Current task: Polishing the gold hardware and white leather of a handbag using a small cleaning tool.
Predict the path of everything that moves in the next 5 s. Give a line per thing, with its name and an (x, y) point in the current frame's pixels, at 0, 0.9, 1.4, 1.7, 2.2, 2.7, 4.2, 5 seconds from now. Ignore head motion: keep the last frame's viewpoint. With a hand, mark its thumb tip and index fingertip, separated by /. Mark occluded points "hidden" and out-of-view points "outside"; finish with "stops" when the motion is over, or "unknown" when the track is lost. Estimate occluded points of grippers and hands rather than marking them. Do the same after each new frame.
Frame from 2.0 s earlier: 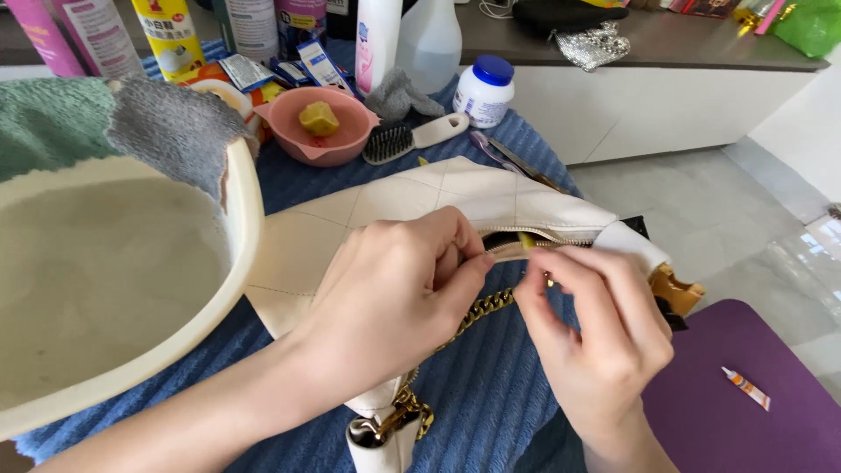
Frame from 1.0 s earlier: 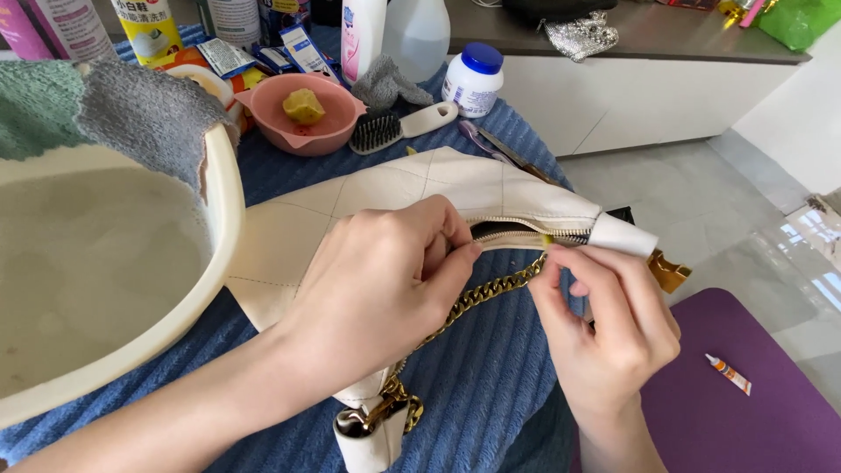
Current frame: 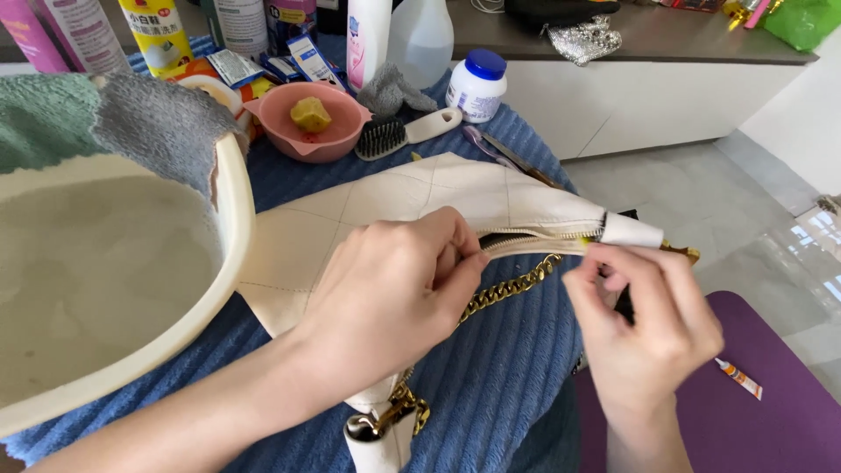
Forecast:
white quilted handbag with gold chain: (434, 208) (433, 211) (455, 212) (452, 209) (464, 230) (347, 254) (394, 199) (397, 202)
small yellow soap sliver: (585, 240) (549, 233) (472, 282) (454, 285) (409, 339) (393, 263) (437, 238) (408, 250)
left hand: (471, 259)/(461, 270) (455, 263)/(438, 261) (423, 228)/(436, 227) (421, 223)/(448, 225) (432, 226)/(451, 226) (439, 403)/(407, 410) (378, 253)/(355, 242) (403, 294)/(363, 254)
right hand: (610, 250)/(590, 252) (563, 229)/(564, 238) (479, 278)/(467, 277) (467, 279)/(454, 277) (422, 331)/(403, 331) (400, 260)/(388, 256) (453, 229)/(454, 218) (425, 231)/(425, 240)

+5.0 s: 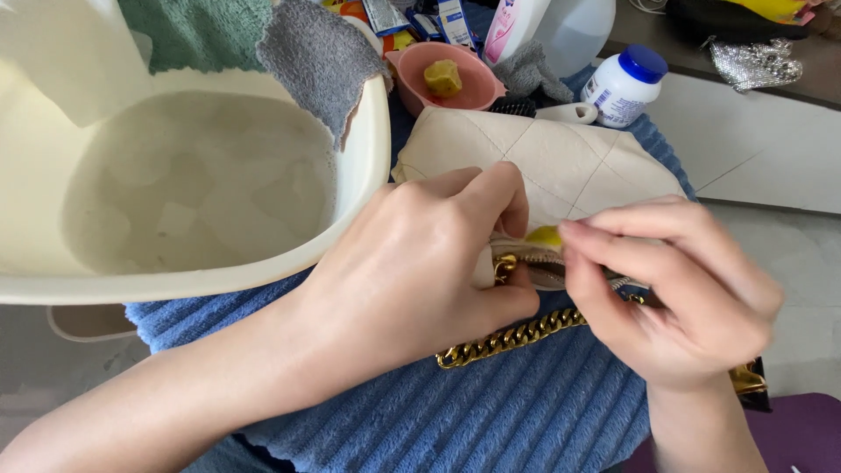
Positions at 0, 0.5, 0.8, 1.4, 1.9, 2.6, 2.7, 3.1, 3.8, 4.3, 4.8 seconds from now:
small yellow soap sliver: (545, 236) (539, 253) (544, 256) (555, 259) (560, 254) (567, 232) (549, 242) (547, 233) (556, 235) (545, 239) (563, 245)
left hand: (523, 282)/(497, 227) (519, 260)/(496, 221) (515, 258)/(492, 222) (519, 256)/(492, 220) (518, 249)/(502, 224) (523, 244)/(508, 246) (523, 241)/(508, 239) (524, 221)/(488, 243) (518, 223)/(485, 251) (518, 224)/(486, 249) (526, 229)/(487, 256)
right hand: (572, 221)/(571, 231) (566, 247)/(559, 253) (574, 247)/(559, 255) (588, 248)/(574, 254) (590, 247)/(588, 252) (593, 224)/(595, 228) (575, 229)/(575, 234) (568, 229)/(570, 236) (569, 240)/(573, 239) (563, 236)/(561, 234) (554, 271)/(565, 263)

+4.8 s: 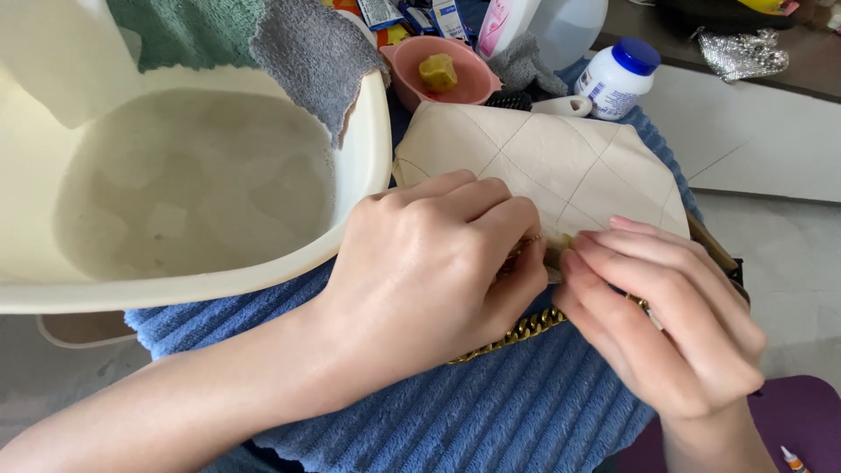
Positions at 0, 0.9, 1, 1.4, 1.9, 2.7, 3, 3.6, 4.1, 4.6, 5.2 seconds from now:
white quilted handbag with gold chain: (544, 179) (540, 182) (540, 182) (542, 183) (544, 183) (564, 194) (556, 187) (567, 189) (567, 183) (573, 182) (566, 176)
left hand: (528, 227)/(490, 254) (530, 227)/(496, 252) (529, 227)/(494, 254) (534, 228)/(495, 256) (540, 232)/(511, 252) (514, 247)/(524, 254) (519, 251)/(534, 251) (511, 241)/(532, 257) (547, 240)/(531, 234) (554, 223)/(526, 228) (558, 229)/(562, 233)
right hand: (556, 268)/(567, 259) (547, 254)/(555, 226) (552, 245)/(552, 224) (560, 244)/(561, 224) (580, 245)/(571, 239) (585, 237)/(586, 222) (587, 249)/(586, 250) (570, 256)/(583, 246) (591, 235)/(601, 241) (612, 226)/(624, 239) (613, 233)/(626, 240)

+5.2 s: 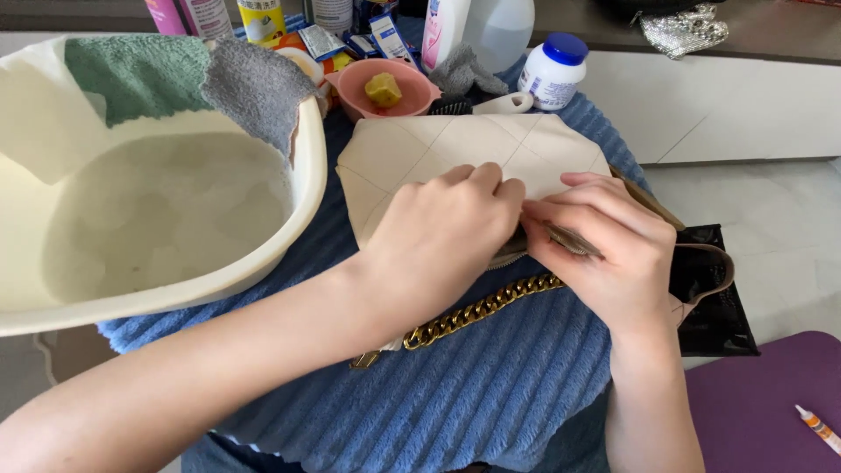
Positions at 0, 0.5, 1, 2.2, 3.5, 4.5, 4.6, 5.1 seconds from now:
white quilted handbag with gold chain: (480, 164) (479, 170) (477, 163) (464, 161) (462, 152) (458, 179) (459, 175) (462, 164)
small yellow soap sliver: hidden hidden (522, 225) hidden hidden (566, 250) (563, 247) (548, 229)
left hand: (486, 213)/(488, 215) (512, 228)/(489, 219) (499, 211)/(488, 211) (491, 211)/(494, 211) (480, 205)/(480, 205) (512, 215)/(512, 222) (512, 215)/(508, 217) (522, 206)/(504, 216)
right hand: (527, 208)/(535, 212) (522, 209)/(529, 208) (528, 220)/(526, 208) (528, 219)/(530, 221) (554, 231)/(546, 249) (550, 243)/(547, 231) (562, 242)/(558, 224) (564, 226)/(568, 230)

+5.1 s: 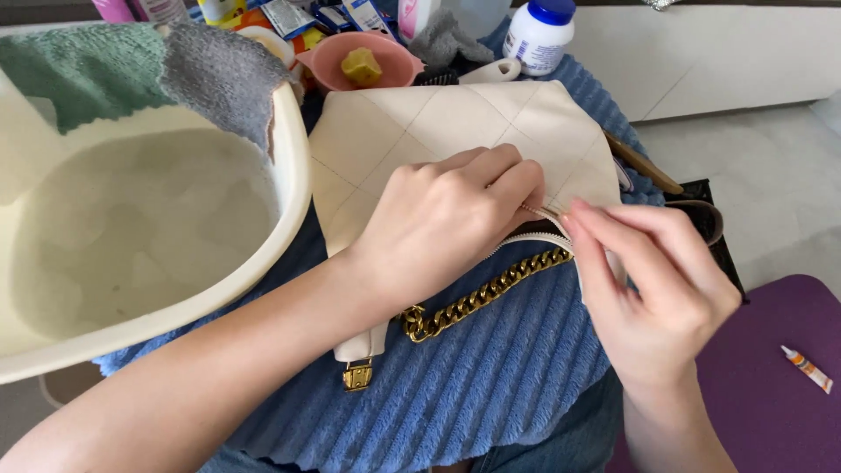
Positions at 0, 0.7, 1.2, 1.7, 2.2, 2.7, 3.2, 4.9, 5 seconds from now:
white quilted handbag with gold chain: (460, 147) (459, 153) (465, 150) (460, 153) (459, 152) (457, 150) (470, 177) (522, 266) (515, 270)
small yellow soap sliver: (556, 210) (555, 222) (551, 219) (561, 233) (573, 245) (653, 280) (669, 267) hidden hidden
left hand: (526, 188)/(509, 200) (526, 193)/(507, 203) (526, 193)/(510, 203) (523, 191)/(507, 200) (520, 189)/(508, 200) (530, 194)/(510, 204) (467, 349)/(450, 321) (227, 198)/(376, 158) unknown
right hand: (573, 206)/(578, 210) (571, 219)/(568, 231) (569, 217)/(567, 226) (583, 234)/(569, 247) (604, 250)/(586, 264) (667, 278)/(678, 281) (671, 271)/(679, 267) outside/(806, 32) outside/(799, 35)

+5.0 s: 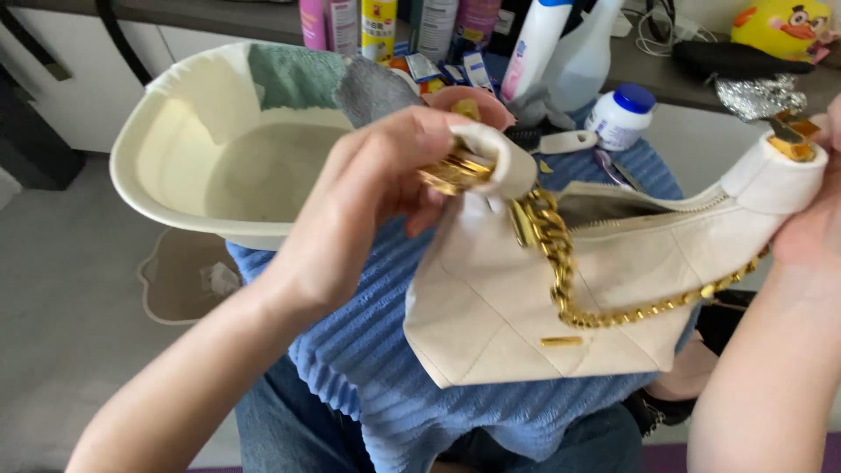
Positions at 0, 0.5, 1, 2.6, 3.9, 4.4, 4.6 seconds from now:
white quilted handbag with gold chain: (559, 276) (559, 286) (572, 263) (790, 213) (557, 247) (550, 281) (562, 259)
small yellow soap sliver: hidden hidden (807, 80) hidden (705, 99) (618, 180) (669, 155)
left hand: (440, 132)/(506, 142) (527, 207)/(514, 174) (521, 65)/(555, 95) outside (559, 279)/(565, 259) (579, 262)/(557, 238) (603, 256)/(575, 236)
right hand: outside (825, 115)/(805, 147) (812, 101)/(821, 77) outside (691, 111)/(684, 106) (621, 183)/(609, 181) (662, 155)/(664, 147)

